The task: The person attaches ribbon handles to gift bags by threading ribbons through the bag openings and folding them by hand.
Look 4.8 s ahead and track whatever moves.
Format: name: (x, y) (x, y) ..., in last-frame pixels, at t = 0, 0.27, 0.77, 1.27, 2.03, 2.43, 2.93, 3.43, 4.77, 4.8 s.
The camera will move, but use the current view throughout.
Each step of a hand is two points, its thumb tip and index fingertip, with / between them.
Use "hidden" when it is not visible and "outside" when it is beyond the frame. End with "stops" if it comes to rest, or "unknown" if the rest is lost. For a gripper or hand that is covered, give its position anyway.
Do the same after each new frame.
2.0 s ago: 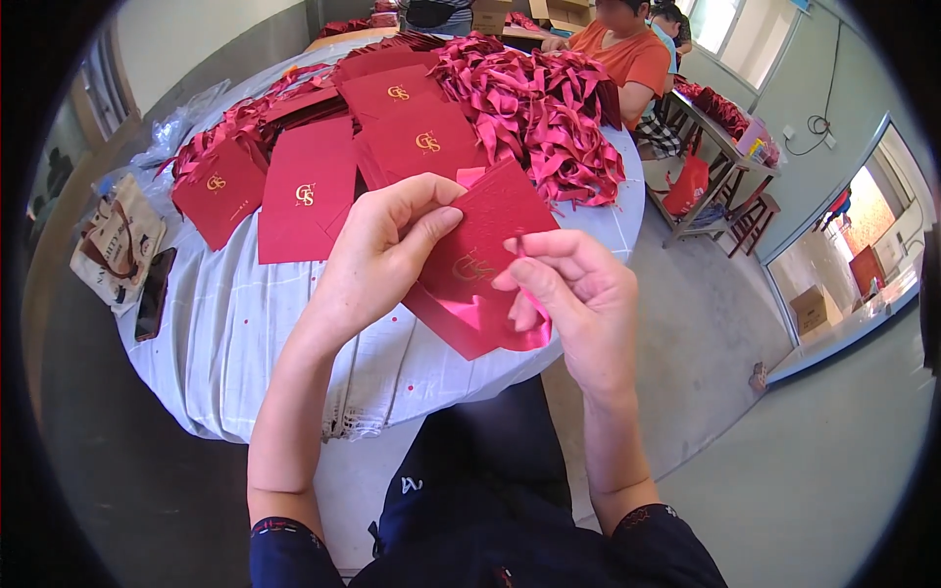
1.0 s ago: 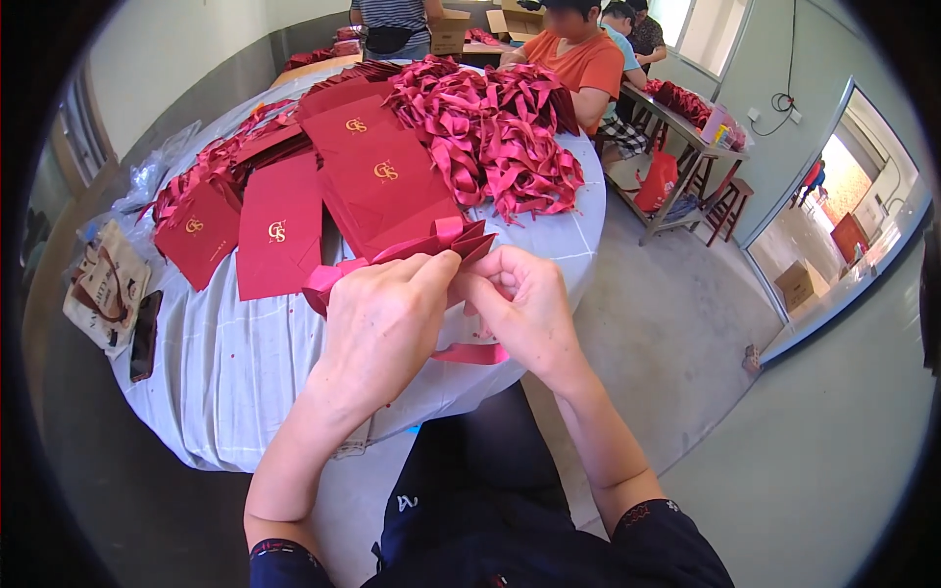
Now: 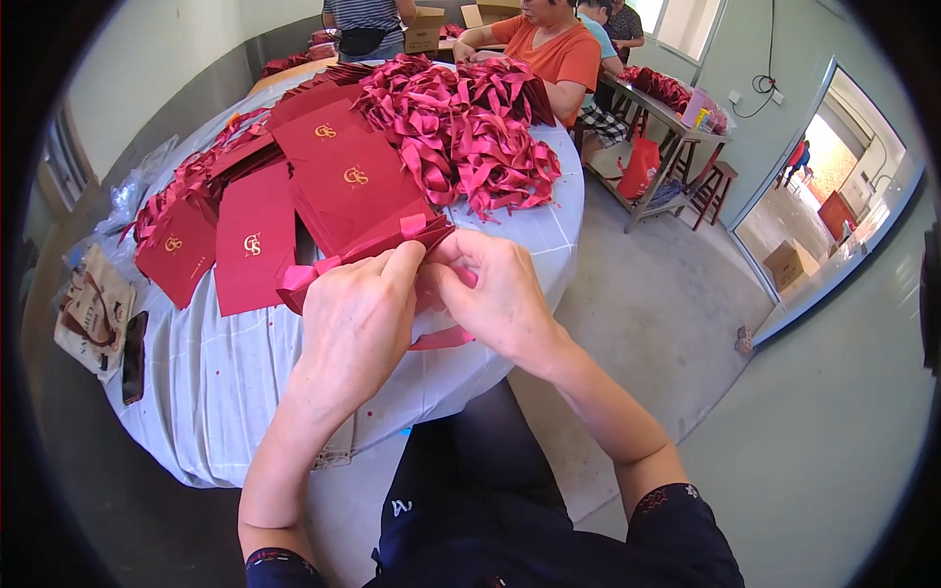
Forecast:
red gift bag with gold logo: (404, 253) (401, 244) (387, 244) (375, 254) (370, 266) (407, 271) (413, 275) (405, 265) stops
pink satin ribbon: (444, 338) (438, 348) (436, 345) (454, 330) (459, 324) (451, 323) (449, 325) (459, 326) (434, 217) (434, 218)
left hand: (406, 280)/(411, 262) (405, 286)/(410, 268) (404, 283)/(411, 258) (403, 281)/(411, 240) (412, 277)/(412, 251) (403, 277)/(405, 259) (398, 273)/(403, 258) (402, 289)/(405, 269) (418, 280)/(401, 277) (418, 279)/(401, 277)
right hand: (435, 266)/(432, 265) (433, 269)/(434, 263) (429, 271)/(445, 243) (443, 265)/(443, 243) (434, 253)/(440, 256) (421, 235)/(413, 242) (414, 235)/(412, 244) (426, 254)/(427, 255) (470, 214)/(431, 213) (465, 230)/(427, 218)

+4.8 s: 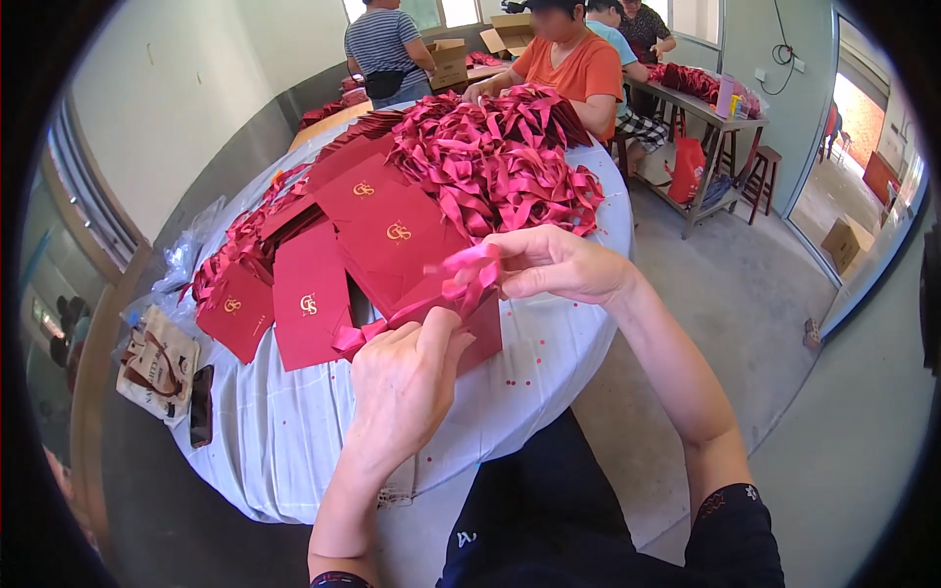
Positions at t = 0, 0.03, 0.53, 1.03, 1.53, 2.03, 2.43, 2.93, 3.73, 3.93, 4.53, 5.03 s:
red gift bag with gold logo: (448, 326) (449, 326) (456, 325) (457, 333) (464, 331) (465, 326) (463, 324) (462, 333) (452, 380) (455, 383) (460, 387) (444, 418)
pink satin ribbon: (470, 276) (471, 276) (451, 286) (435, 294) (459, 261) (468, 267) (469, 268) (466, 274) (434, 360) (435, 361) (435, 354) (428, 370)
left hand: (464, 336)/(447, 337) (464, 336)/(446, 336) (468, 345)/(454, 346) (472, 345)/(454, 348) (474, 341)/(449, 354) (472, 340)/(456, 341) (448, 339)/(447, 329) (442, 342)/(445, 326) (333, 354)/(350, 366) (363, 330)/(376, 344) (404, 324)/(402, 351) (383, 339)/(376, 350)
right hand: (505, 270)/(468, 272) (502, 285)/(465, 277) (439, 275)/(459, 271) (445, 298)/(449, 308) (448, 229)/(429, 237) (459, 212)/(436, 217) (465, 203)/(444, 219) (460, 215)/(431, 221) (447, 254)/(444, 282) (446, 259)/(445, 283) (444, 268)/(446, 287) (443, 332)/(456, 337)

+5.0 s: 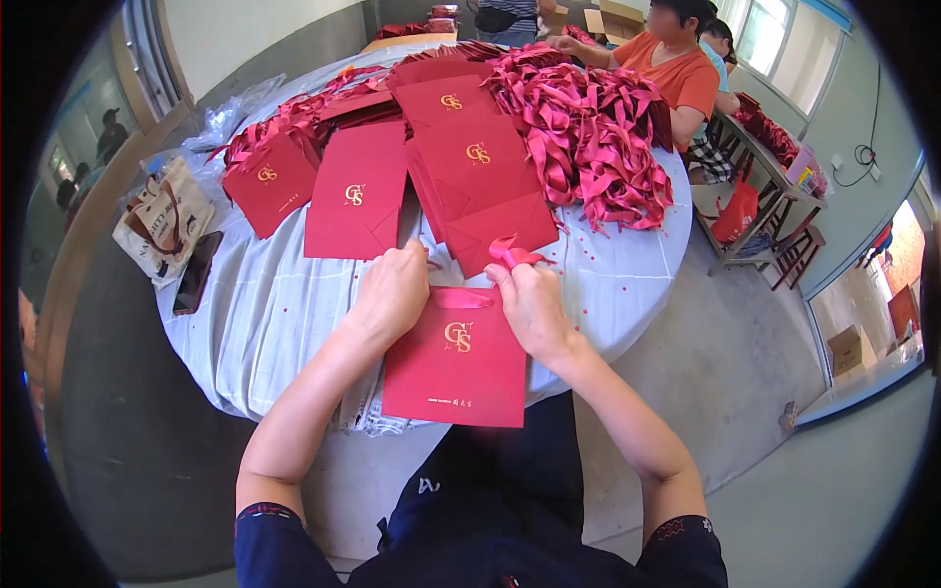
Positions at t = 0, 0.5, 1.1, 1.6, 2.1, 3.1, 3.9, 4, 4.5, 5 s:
red gift bag with gold logo: (457, 354) (460, 357) (468, 364) (471, 368) (470, 366) stops
pink satin ribbon: (463, 298) (466, 298) (398, 301) (398, 301) (394, 305) (441, 258) (431, 259) (428, 260) (459, 310) (461, 311)
left hand: (421, 254)/(409, 263) (432, 276)/(417, 260) (499, 390)/(500, 318) (503, 393)/(500, 321) (503, 392)/(499, 319) (502, 396)/(500, 322) (500, 398)/(498, 321) (498, 397)/(500, 328) (490, 398)/(506, 365) (489, 396)/(507, 365)
right hand: (491, 266)/(500, 277) (494, 271)/(508, 284) (457, 262)/(477, 253) (424, 280)/(440, 277) (409, 280)/(421, 274) (431, 235)/(433, 209) (456, 232)/(454, 187) (477, 238)/(474, 194) (488, 313)/(496, 302) (485, 306)/(493, 302)

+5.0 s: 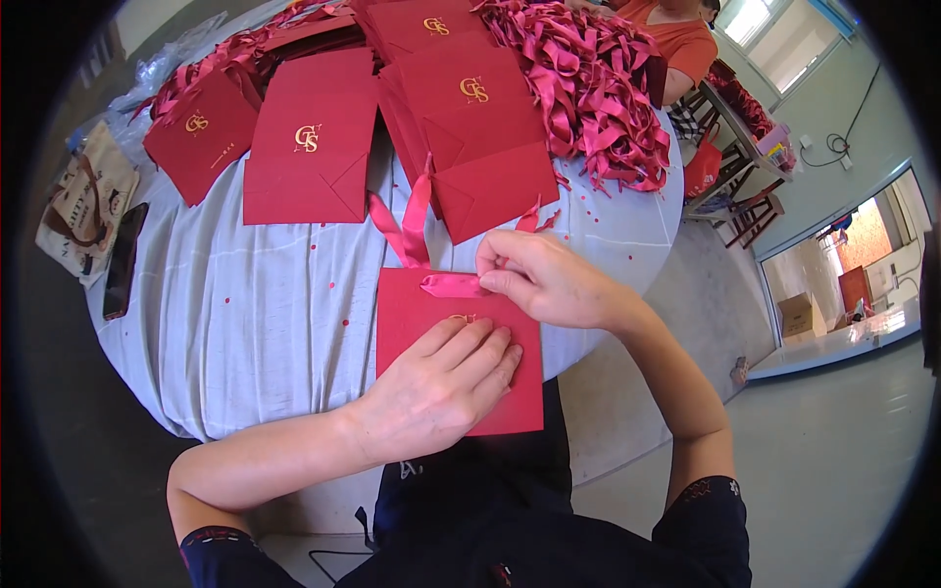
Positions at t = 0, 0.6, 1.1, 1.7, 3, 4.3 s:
red gift bag with gold logo: (460, 350) (458, 351) (463, 352) (467, 354) (508, 383) (498, 389)
pink satin ribbon: (453, 285) (427, 274) (437, 284) (432, 279) (482, 309) (458, 316)
left hand: (493, 385)/(513, 350) (496, 392)/(509, 352) (510, 394)/(520, 350) (510, 393)/(524, 350) (424, 304)/(407, 258) (333, 182)/(351, 189)
right hand: (483, 278)/(492, 272) (424, 270)/(439, 264) (416, 253)/(430, 249) (402, 241)/(413, 233) (553, 260)/(515, 263) (535, 217)/(511, 199)

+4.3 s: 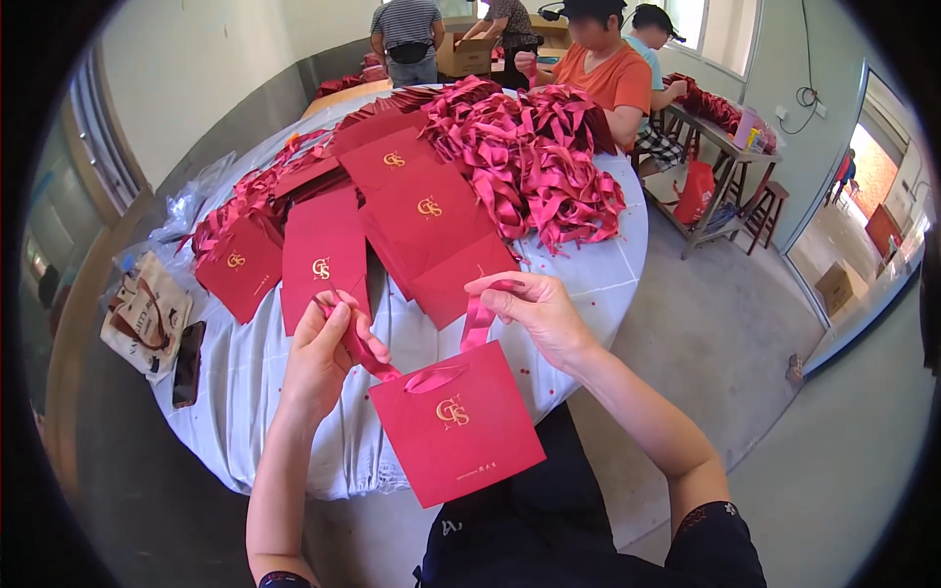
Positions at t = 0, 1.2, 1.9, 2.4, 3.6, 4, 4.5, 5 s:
red gift bag with gold logo: (457, 422) (424, 429) (229, 271) (233, 288) stops
pink satin ribbon: (434, 378) (432, 368) (211, 231) (211, 269) stops
red gift bag with gold logo: (324, 262) (324, 262) (324, 262) (324, 262) (314, 312) (317, 321) (319, 330) (372, 328)
pink satin ribbon: hidden hidden hidden hidden (521, 235) (558, 295) (544, 286) (570, 288)
left hand: (337, 299)/(350, 302) (432, 388)/(415, 359) (215, 245)/(205, 231) (258, 263)/(252, 244) (309, 347)/(296, 338) (279, 324)/(281, 288) (277, 327)/(277, 302) (328, 324)/(326, 297)
right hand: (484, 295)/(468, 285) (474, 274)/(464, 259) (509, 317)/(500, 312) (509, 328)/(498, 323) (526, 245)/(534, 236) (555, 340)/(558, 327) (518, 310)/(540, 306) (577, 271)/(570, 269)

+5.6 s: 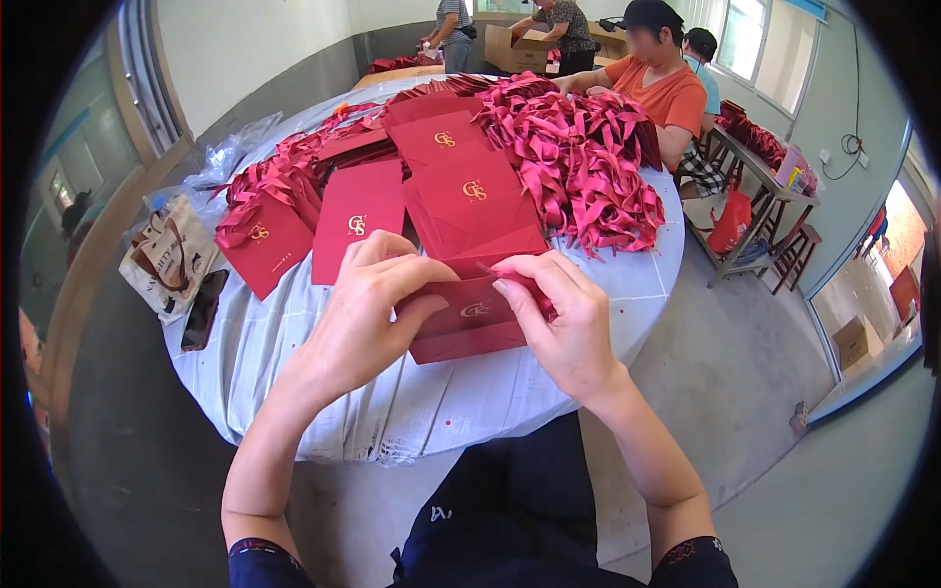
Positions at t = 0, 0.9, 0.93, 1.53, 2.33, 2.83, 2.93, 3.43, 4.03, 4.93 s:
red gift bag with gold logo: (470, 309) (466, 302) (465, 303) (465, 304) (470, 303) (473, 302) (476, 302) (482, 298) (485, 301) (453, 329)
pink satin ribbon: (541, 298) (490, 304) (488, 305) (475, 306) (472, 312) (544, 308) (547, 314) (549, 314) (546, 335) (498, 353)
left hand: (430, 301)/(446, 276) (404, 275)/(423, 254) (404, 275)/(423, 254) (402, 275)/(422, 254) (419, 290)/(430, 265) (423, 296)/(433, 276) (424, 298)/(435, 279) (425, 298)/(437, 281) (423, 297)/(437, 280) (426, 301)/(422, 269)
right hand: (506, 283)/(504, 266) (453, 289)/(453, 286) (451, 290)/(451, 286) (449, 288)/(455, 293) (447, 298)/(457, 300) (448, 302)/(460, 307) (448, 302)/(460, 306) (445, 303)/(460, 309) (445, 291)/(444, 298) (455, 288)/(464, 283)

